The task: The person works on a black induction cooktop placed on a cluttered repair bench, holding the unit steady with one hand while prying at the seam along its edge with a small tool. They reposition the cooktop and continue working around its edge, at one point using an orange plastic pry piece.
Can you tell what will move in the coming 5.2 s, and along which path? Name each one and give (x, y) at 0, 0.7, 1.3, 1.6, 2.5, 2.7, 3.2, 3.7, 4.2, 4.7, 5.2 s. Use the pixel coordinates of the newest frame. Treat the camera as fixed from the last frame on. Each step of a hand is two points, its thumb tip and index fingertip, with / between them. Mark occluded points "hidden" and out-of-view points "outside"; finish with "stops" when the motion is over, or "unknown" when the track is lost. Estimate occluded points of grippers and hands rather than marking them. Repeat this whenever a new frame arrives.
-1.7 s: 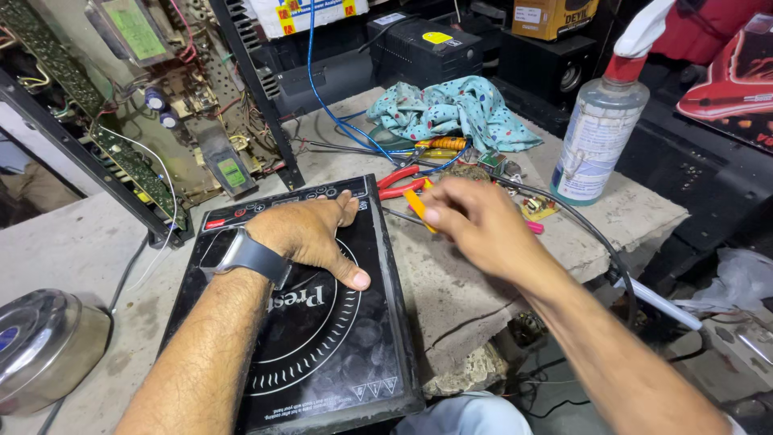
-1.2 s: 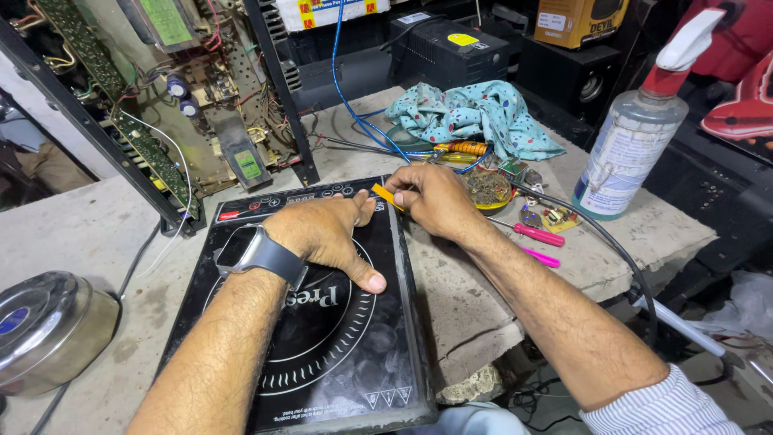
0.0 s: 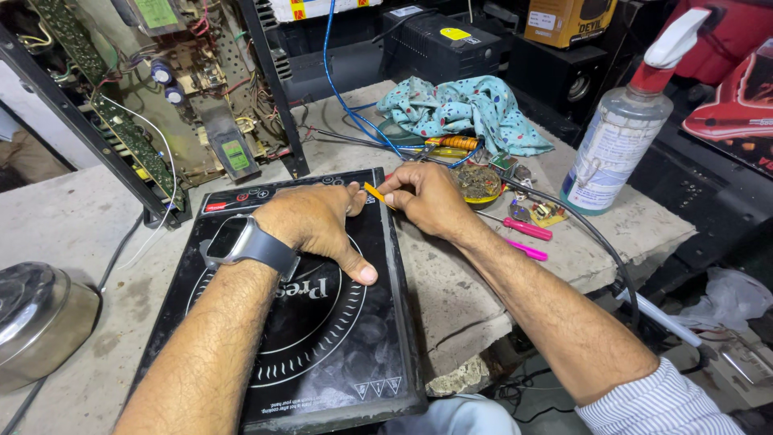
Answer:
orange plastic pry piece: (378, 195) (380, 214) (382, 256) (386, 284) (436, 331) (425, 232) (365, 216) (360, 216) (405, 194) (382, 199) (383, 200)
left hand: (361, 285)/(351, 201) (362, 282)/(355, 196) (362, 277)/(354, 195) (361, 275)/(355, 193) (360, 271)/(352, 194) (360, 274)/(350, 204) (374, 222)/(366, 220) (362, 218)/(369, 238) (367, 197)/(365, 193) (366, 207)/(367, 203) (368, 208)/(369, 204)
right hand: (389, 200)/(383, 190) (393, 219)/(388, 210) (399, 258)/(392, 251) (402, 286)/(395, 279) (445, 335)/(434, 322) (438, 243)/(432, 232) (376, 219)/(373, 212) (375, 234)/(362, 193) (402, 192)/(394, 175) (390, 196)/(384, 190) (387, 197)/(387, 194)

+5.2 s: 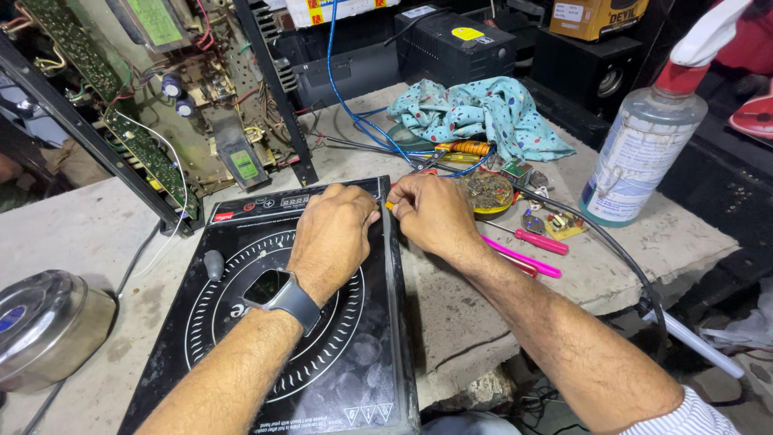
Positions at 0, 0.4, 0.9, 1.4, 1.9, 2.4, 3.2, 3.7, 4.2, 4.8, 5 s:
orange plastic pry piece: (391, 208) (393, 211) (395, 221) (399, 240) (406, 211) (397, 213) (400, 217) (388, 225) (426, 284) stops
left hand: (374, 217)/(375, 213) (374, 216)/(375, 216) (374, 216)/(375, 216) (376, 215)/(376, 215) (373, 207)/(372, 204) (375, 213)/(375, 214) (372, 192)/(371, 183) (377, 198)/(376, 200) (367, 190)/(361, 196) (381, 208)/(377, 207) (375, 207)/(375, 205)
right hand: (395, 205)/(396, 202) (399, 213)/(399, 206) (401, 224)/(400, 216) (406, 241)/(405, 234) (405, 206)/(399, 198) (403, 212)/(404, 208) (409, 208)/(409, 184) (394, 206)/(410, 171) (449, 232)/(445, 217) (434, 233)/(407, 190) (443, 213)/(405, 173)

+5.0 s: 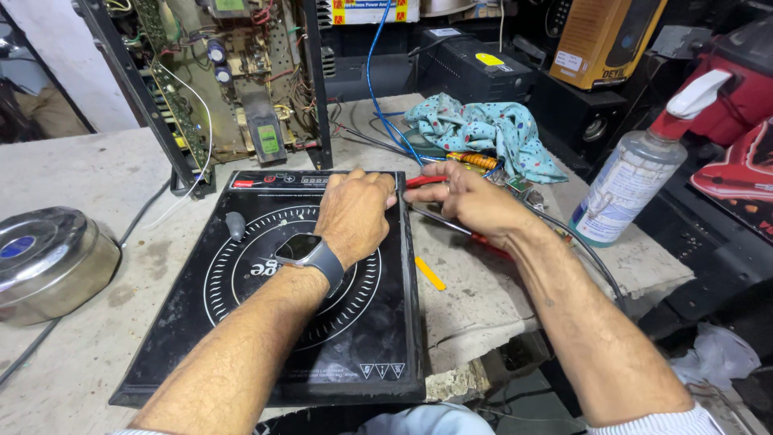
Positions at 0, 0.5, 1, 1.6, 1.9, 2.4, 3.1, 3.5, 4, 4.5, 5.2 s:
left hand: (388, 200)/(388, 197) (386, 199)/(385, 197) (386, 200)/(385, 196) (386, 205)/(388, 201) (388, 205)/(389, 199) (388, 206)/(391, 197) (397, 217)/(393, 195) (385, 212)/(390, 194) (394, 210)/(393, 190) (393, 200)/(396, 186) (392, 198)/(399, 181)
right hand: (449, 214)/(418, 173) (444, 222)/(419, 170) (439, 229)/(424, 170) (442, 243)/(426, 182) (446, 239)/(423, 182) (445, 237)/(425, 182) (439, 282)/(417, 227) (441, 290)/(420, 236) (438, 281)/(417, 233) (458, 318)/(427, 250) (465, 368)/(442, 281)

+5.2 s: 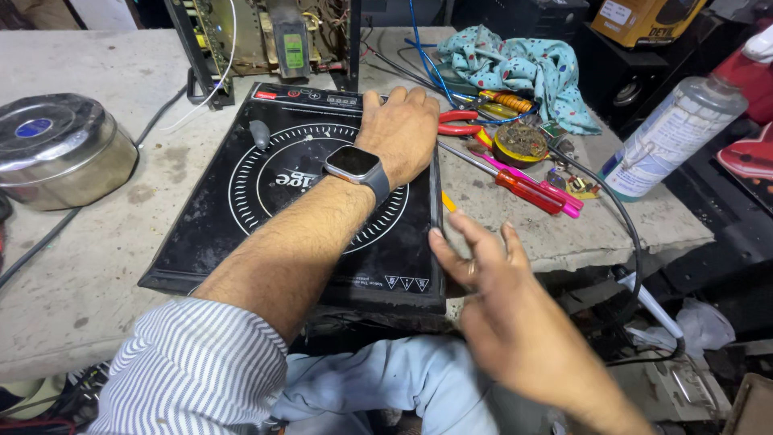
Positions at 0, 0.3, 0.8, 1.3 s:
right hand: (481, 295)/(472, 209) (504, 276)/(484, 195) (506, 271)/(497, 195) (490, 336)/(484, 245)

